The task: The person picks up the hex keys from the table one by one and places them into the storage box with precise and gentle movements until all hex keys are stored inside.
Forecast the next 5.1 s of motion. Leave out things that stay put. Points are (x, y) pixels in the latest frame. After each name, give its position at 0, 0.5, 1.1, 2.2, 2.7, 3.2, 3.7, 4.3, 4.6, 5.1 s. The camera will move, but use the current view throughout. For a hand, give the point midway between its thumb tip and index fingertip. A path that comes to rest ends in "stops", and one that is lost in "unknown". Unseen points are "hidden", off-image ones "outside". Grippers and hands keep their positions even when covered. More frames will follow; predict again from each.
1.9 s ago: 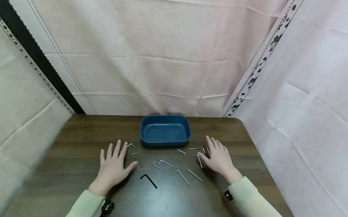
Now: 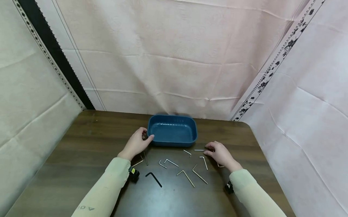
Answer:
long silver hex key: (201, 150) (201, 151) (201, 150) (207, 139) (199, 134) (190, 132) (175, 135) (170, 138) (170, 142) (170, 142)
right hand: (204, 150) (204, 151) (205, 151) (211, 142) (203, 137) (194, 135) (179, 137) (173, 137) (172, 133) (207, 143)

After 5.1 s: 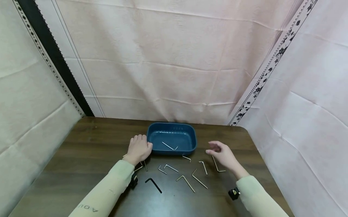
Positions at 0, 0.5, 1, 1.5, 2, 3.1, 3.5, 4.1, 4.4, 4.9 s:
long gold hex key: (215, 165) (215, 165) (210, 159) (210, 159) (212, 150) (180, 135) (175, 138) (172, 143) stops
right hand: (206, 147) (213, 164) (212, 162) (212, 162) (213, 154) (182, 139) (177, 142) (171, 139) (175, 135) (197, 150)

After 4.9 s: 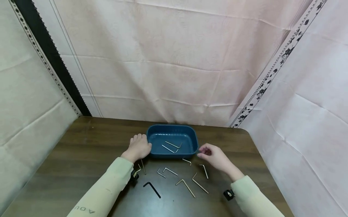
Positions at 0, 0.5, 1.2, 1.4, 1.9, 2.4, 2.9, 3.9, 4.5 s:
medium silver hex key: (204, 169) (204, 169) (204, 167) (204, 167) (204, 166) (201, 148) (188, 139) (174, 136) (174, 141)
right hand: (197, 154) (203, 167) (204, 168) (203, 167) (204, 166) (200, 149) (189, 142) (173, 138) (175, 139)

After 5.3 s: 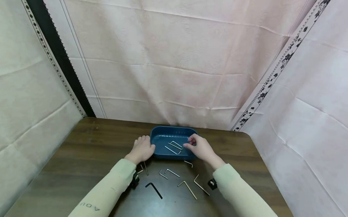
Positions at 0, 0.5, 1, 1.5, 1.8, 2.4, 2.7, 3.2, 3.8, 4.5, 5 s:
small silver hex key: (189, 163) (189, 163) (189, 163) (189, 163) (190, 174) (188, 173) (186, 174) (186, 169) (188, 156) (187, 144) (184, 141)
right hand: (185, 144) (195, 159) (192, 166) (190, 166) (191, 170) (188, 175) (187, 175) (186, 171) (189, 158) (187, 146) (183, 142)

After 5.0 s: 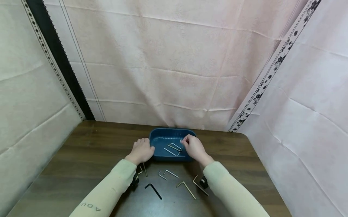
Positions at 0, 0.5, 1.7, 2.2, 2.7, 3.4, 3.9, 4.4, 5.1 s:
large gold hex key: (199, 186) (199, 186) (199, 186) (199, 186) (199, 186) (199, 186) (198, 185) (197, 185) (198, 175)
right hand: (181, 143) (180, 142) (179, 141) (181, 144) (191, 164) (195, 186) (197, 187) (198, 186) (199, 177)

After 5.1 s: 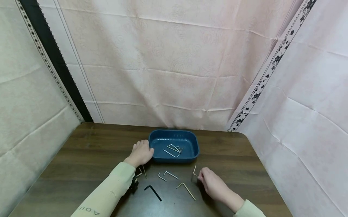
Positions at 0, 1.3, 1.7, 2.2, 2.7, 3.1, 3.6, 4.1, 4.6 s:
large gold hex key: (197, 176) (185, 143) (180, 142) (180, 143) (179, 145) (180, 147) stops
right hand: (199, 178) (184, 145) (179, 143) (177, 144) (177, 146) (178, 144) (181, 142) (181, 155) (183, 179)

